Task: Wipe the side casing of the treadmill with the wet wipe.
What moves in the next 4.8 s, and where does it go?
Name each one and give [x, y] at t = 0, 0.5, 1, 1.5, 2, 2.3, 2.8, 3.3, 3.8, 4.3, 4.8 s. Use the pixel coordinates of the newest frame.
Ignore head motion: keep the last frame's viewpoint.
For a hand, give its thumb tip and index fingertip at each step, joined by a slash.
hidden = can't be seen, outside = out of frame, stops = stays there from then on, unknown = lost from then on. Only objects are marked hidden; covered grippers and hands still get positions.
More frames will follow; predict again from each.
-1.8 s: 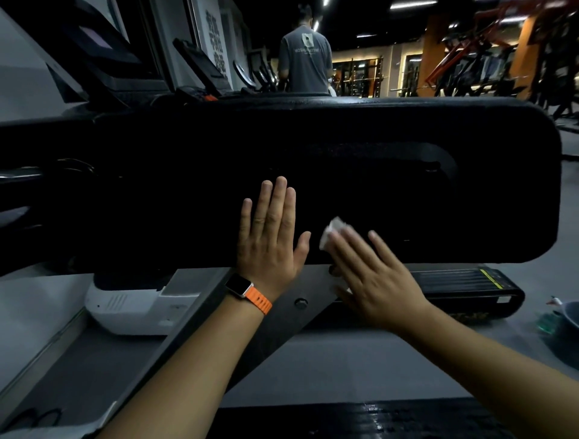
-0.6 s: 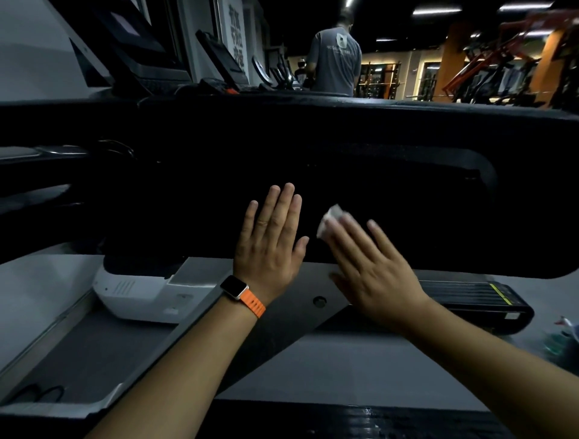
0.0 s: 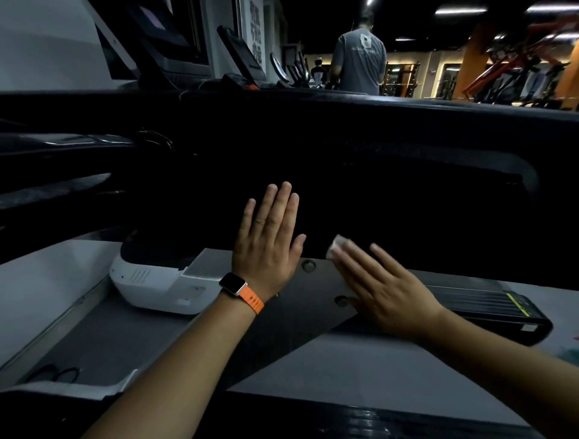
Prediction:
white wet wipe: [337, 245] [320, 222] [320, 231] [291, 229] [274, 188] [255, 196] [241, 233] [209, 199] [227, 198] [237, 189] [291, 165]
left hand: [300, 228]/[287, 193] [285, 224]/[267, 188] [264, 223]/[244, 189] [239, 227]/[216, 193] [231, 227]/[207, 195] [221, 230]/[197, 198] [206, 234]/[185, 201] [203, 233]/[185, 201] [210, 230]/[190, 195] [224, 212]/[204, 175] [245, 200]/[227, 159]
right hand: [349, 290]/[339, 252] [332, 251]/[325, 212] [330, 263]/[316, 228] [306, 263]/[289, 225] [282, 238]/[274, 191] [269, 244]/[254, 201] [262, 275]/[236, 234] [227, 251]/[208, 207] [241, 247]/[226, 200] [239, 239]/[237, 192] [279, 216]/[298, 167]

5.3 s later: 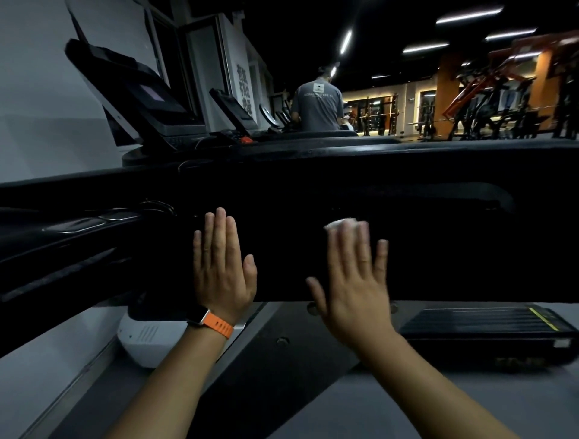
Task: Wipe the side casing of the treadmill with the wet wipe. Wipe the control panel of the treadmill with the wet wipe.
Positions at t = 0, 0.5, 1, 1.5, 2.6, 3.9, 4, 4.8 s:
white wet wipe: [341, 224] [408, 201] [454, 222] [420, 231] outside outside outside [90, 220]
left hand: [245, 250]/[225, 215] [295, 231]/[275, 194] [294, 233]/[273, 198] [292, 235]/[271, 200] outside/[184, 1] outside outside outside
right hand: [313, 271]/[339, 226] [363, 244]/[407, 205] [406, 261]/[453, 224] [436, 235]/[434, 223] outside outside/[24, 260] outside/[12, 249] [104, 209]/[113, 224]

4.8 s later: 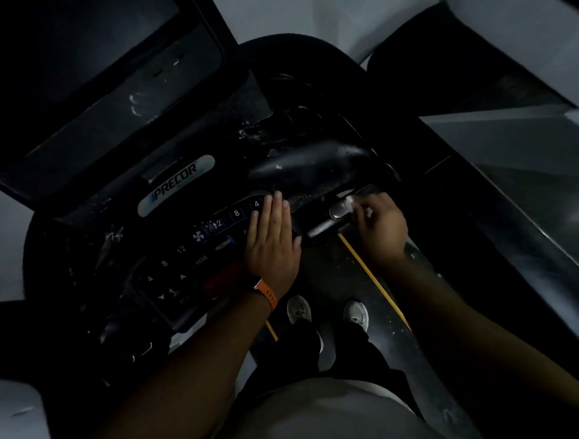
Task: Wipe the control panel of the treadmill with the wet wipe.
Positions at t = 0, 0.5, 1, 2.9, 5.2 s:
white wet wipe: [349, 203] [337, 209] [369, 185] [121, 371] [126, 315]
left hand: [295, 236]/[279, 199] [296, 236]/[279, 199] [295, 236]/[279, 200] [101, 396]/[66, 393] [101, 397]/[82, 384]
right hand: [357, 203]/[358, 206] [343, 212]/[346, 216] [373, 198]/[375, 184] [119, 370]/[111, 366] [122, 316]/[124, 306]

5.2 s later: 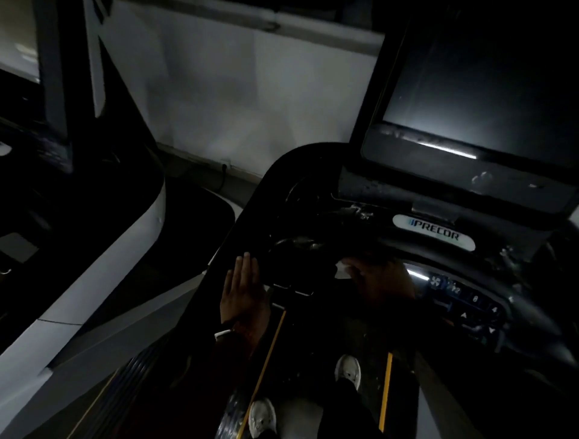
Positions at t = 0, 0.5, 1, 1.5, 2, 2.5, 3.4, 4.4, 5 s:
white wet wipe: [343, 270] [330, 226] [282, 240] [278, 241] [273, 245] [284, 232] [306, 244] [324, 248] [348, 238]
left hand: [261, 288]/[251, 264] [289, 269]/[266, 258] [283, 273]/[262, 268] [292, 270]/[266, 266] [291, 271]/[266, 265] [292, 271]/[266, 264] [288, 275]/[266, 263] [289, 272]/[264, 265] [292, 270]/[265, 265]
right hand: [347, 269]/[343, 262] [336, 224]/[328, 222] [291, 237]/[280, 235] [297, 266]/[275, 242] [289, 268]/[268, 242] [297, 257]/[281, 226] [319, 264]/[303, 250] [343, 260]/[329, 258] [372, 245]/[347, 235]

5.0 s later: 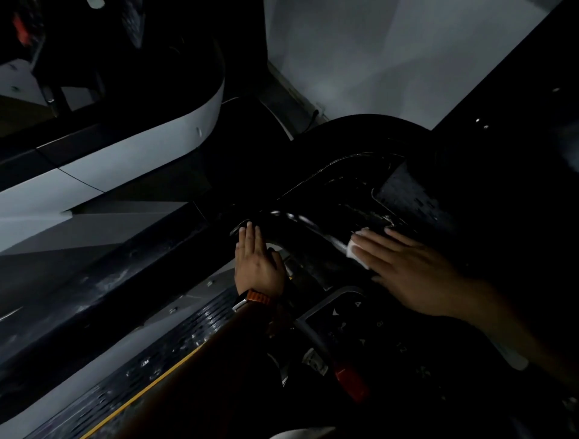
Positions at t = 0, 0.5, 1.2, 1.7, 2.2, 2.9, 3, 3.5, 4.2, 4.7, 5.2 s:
white wet wipe: [356, 249] [305, 245] [348, 248] [362, 256] [291, 203] [291, 199] [300, 203] [317, 208] [352, 202] [350, 204] [364, 217]
left hand: [272, 247]/[255, 227] [271, 248]/[254, 228] [271, 248]/[254, 228] [269, 247]/[254, 227] [270, 247]/[255, 227] [280, 248]/[271, 222] [284, 249]/[276, 220] [295, 252]/[295, 219] [309, 251]/[304, 215] [311, 250]/[314, 217] [308, 252]/[314, 218]
right hand: [378, 274]/[358, 245] [320, 266]/[309, 257] [364, 266]/[348, 244] [386, 277]/[363, 252] [294, 220]/[292, 188] [288, 220]/[292, 188] [298, 223]/[303, 192] [316, 227]/[320, 197] [344, 221]/[357, 191] [336, 225]/[355, 196] [350, 240]/[367, 208]

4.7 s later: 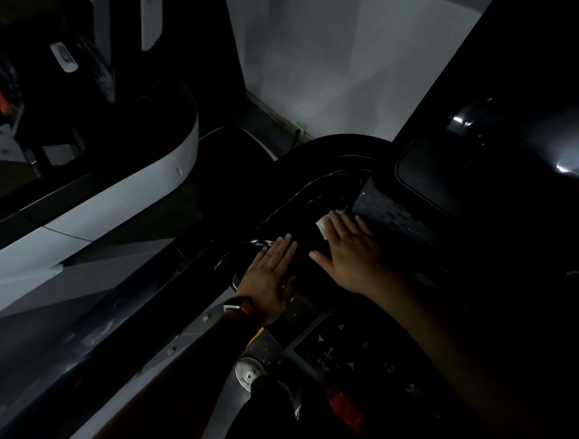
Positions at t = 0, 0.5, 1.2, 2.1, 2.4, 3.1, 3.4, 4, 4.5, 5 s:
white wet wipe: [324, 225] [339, 237] [376, 266] [353, 254] [363, 276] [349, 278] [327, 256] [354, 239] [362, 226] [355, 195]
left hand: [294, 276]/[292, 242] [291, 278]/[293, 243] [290, 276]/[291, 242] [289, 276]/[292, 242] [289, 276]/[291, 243] [290, 277]/[292, 242] [290, 277]/[292, 243] [290, 276]/[292, 241] [303, 271]/[297, 239] [323, 262]/[321, 231]
right hand: [312, 249]/[329, 216] [327, 263]/[342, 227] [367, 291]/[373, 259] [351, 277]/[351, 247] [370, 296]/[359, 268] [382, 305]/[348, 280] [336, 272]/[326, 246] [348, 261]/[354, 230] [350, 258]/[368, 228] [333, 234]/[351, 204]

